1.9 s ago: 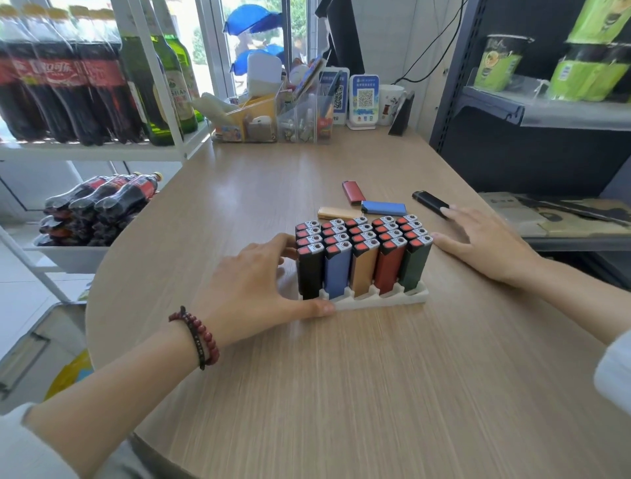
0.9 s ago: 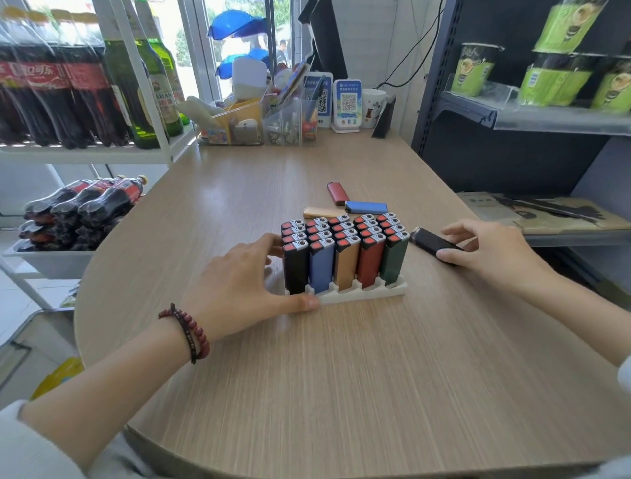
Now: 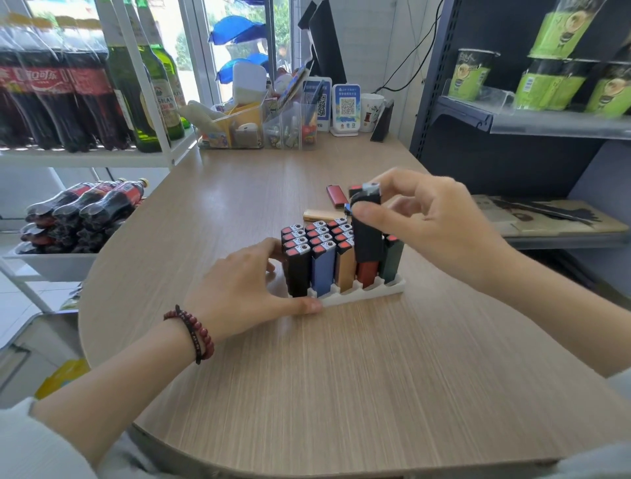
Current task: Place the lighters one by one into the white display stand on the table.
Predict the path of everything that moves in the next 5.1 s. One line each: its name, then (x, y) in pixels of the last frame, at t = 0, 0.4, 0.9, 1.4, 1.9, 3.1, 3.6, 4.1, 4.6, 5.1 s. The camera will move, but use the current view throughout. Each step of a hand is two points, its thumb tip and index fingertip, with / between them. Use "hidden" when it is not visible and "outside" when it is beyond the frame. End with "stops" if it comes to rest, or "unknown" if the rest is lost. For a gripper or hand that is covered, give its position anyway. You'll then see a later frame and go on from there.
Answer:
black lighter: (367, 227) (322, 263) (305, 274) (303, 277) (299, 280) stops
blue lighter: (348, 208) (348, 208) (348, 208) (348, 208) (348, 208) (348, 208) (348, 208) (350, 204) (362, 206) (388, 159)
right hand: (357, 204)/(356, 202) (306, 252)/(303, 227) (306, 267)/(309, 241) (306, 263)/(306, 249) (300, 261)/(296, 258) (388, 212)/(385, 198) (375, 195)/(379, 183) (366, 205)/(368, 197) (369, 215)/(373, 203) (384, 162)/(392, 123)

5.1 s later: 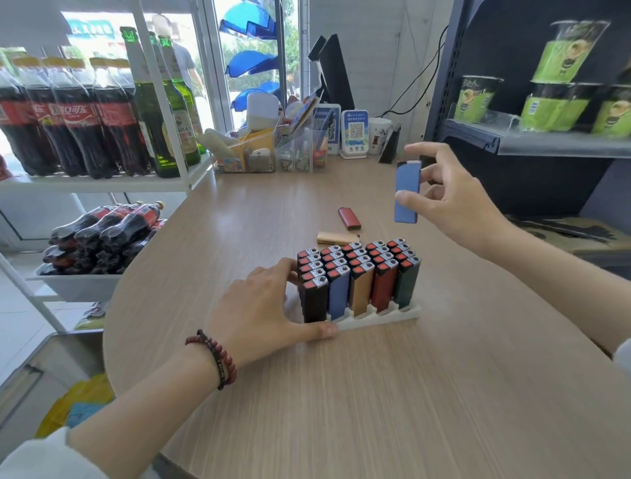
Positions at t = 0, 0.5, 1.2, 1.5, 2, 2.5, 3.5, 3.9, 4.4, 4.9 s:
blue lighter: (406, 193) (380, 255) (346, 293) (344, 290) (342, 301) (341, 303) (336, 298) stops
right hand: (397, 189)/(404, 152) (382, 236)/(368, 224) (357, 282)/(343, 263) (357, 279)/(348, 261) (347, 295)/(341, 278) (346, 295)/(346, 278) (332, 261)/(321, 240) (340, 211)/(340, 203) (333, 223)/(339, 218) (349, 243)/(346, 236)

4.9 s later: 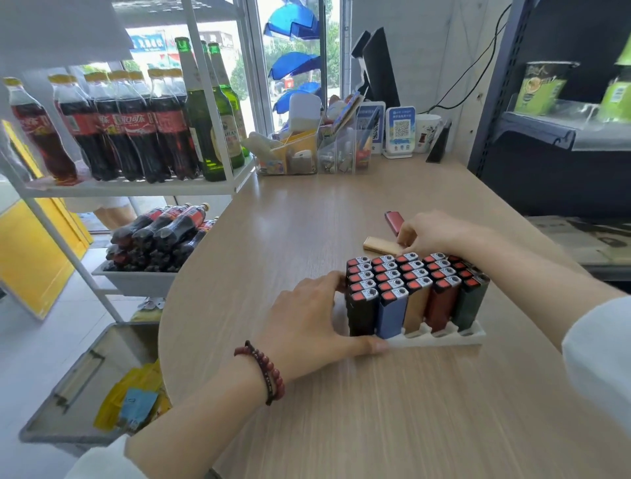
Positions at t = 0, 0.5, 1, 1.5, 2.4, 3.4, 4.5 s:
gold lighter: (385, 247) (381, 205) (417, 265) (429, 301) (424, 318) (422, 312) (422, 312)
left hand: (390, 345)/(359, 276) (390, 348)/(360, 277) (398, 348)/(362, 273) (401, 342)/(363, 272) (400, 347)/(359, 275) (397, 344)/(359, 272) (402, 335)/(367, 269)
right hand: (400, 251)/(395, 243) (384, 191)/(387, 183) (434, 253)/(429, 240) (429, 279)/(423, 259) (427, 313)/(425, 302) (412, 238)/(408, 221) (403, 232)/(398, 225)

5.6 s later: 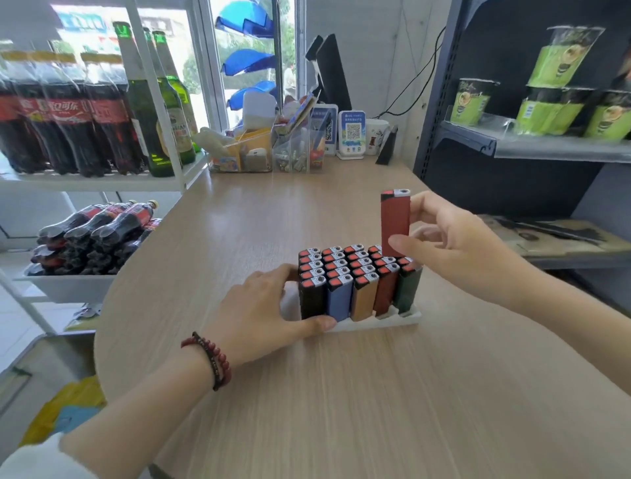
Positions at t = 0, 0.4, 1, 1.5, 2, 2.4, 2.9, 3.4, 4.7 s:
red lighter: (395, 223) (406, 236) (386, 290) (392, 292) (384, 294) (385, 292) (365, 285) stops
dark green lighter: hidden hidden hidden hidden hidden hidden hidden (317, 272) (347, 215)
white lighter display stand: (361, 322) (361, 322) (361, 322) (361, 322) (355, 320) (358, 322) (356, 329) (373, 357) (369, 349)
left hand: (338, 323)/(313, 271) (337, 331)/(311, 268) (338, 333)/(308, 274) (337, 335)/(307, 273) (330, 327)/(306, 269) (338, 338)/(311, 271) (337, 346)/(314, 273) (343, 372)/(330, 293) (340, 357)/(321, 282)
right hand: (387, 238)/(386, 221) (395, 249)/(399, 198) (392, 286)/(371, 266) (400, 287)/(377, 268) (393, 289)/(374, 272) (393, 282)/(384, 265) (387, 250)/(376, 224) (334, 237)/(330, 222) (360, 205)/(361, 194)

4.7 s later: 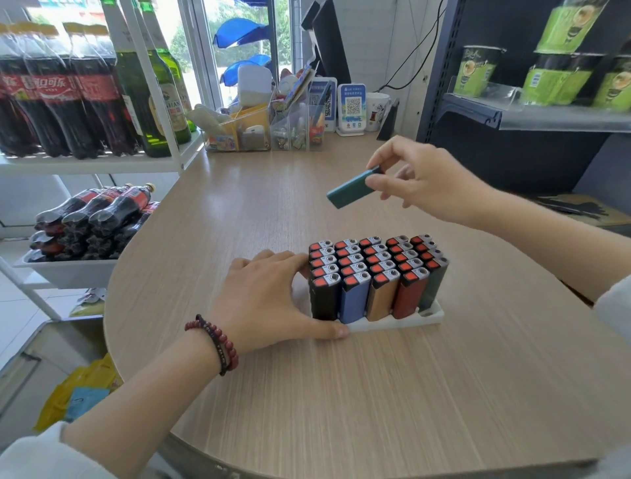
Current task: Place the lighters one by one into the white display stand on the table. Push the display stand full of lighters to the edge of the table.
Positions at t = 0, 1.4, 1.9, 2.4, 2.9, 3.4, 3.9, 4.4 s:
dark green lighter: (353, 189) (400, 257) (395, 256) stops
white lighter display stand: (379, 322) (349, 289) (349, 288) (350, 288) (346, 289) (285, 290) (252, 241) (249, 193)
left hand: (350, 330)/(327, 259) (326, 302)/(295, 243) (326, 301)/(294, 240) (324, 302)/(295, 238) (318, 302)/(296, 242) (245, 305)/(233, 252) (222, 243)/(209, 225) (219, 192)/(213, 192)
right hand: (367, 179)/(367, 167) (408, 247)/(406, 225) (406, 255)/(393, 232) (394, 280)/(397, 208) (370, 288)/(371, 236) (311, 289)/(322, 239) (274, 234)/(295, 206) (284, 190)/(282, 176)

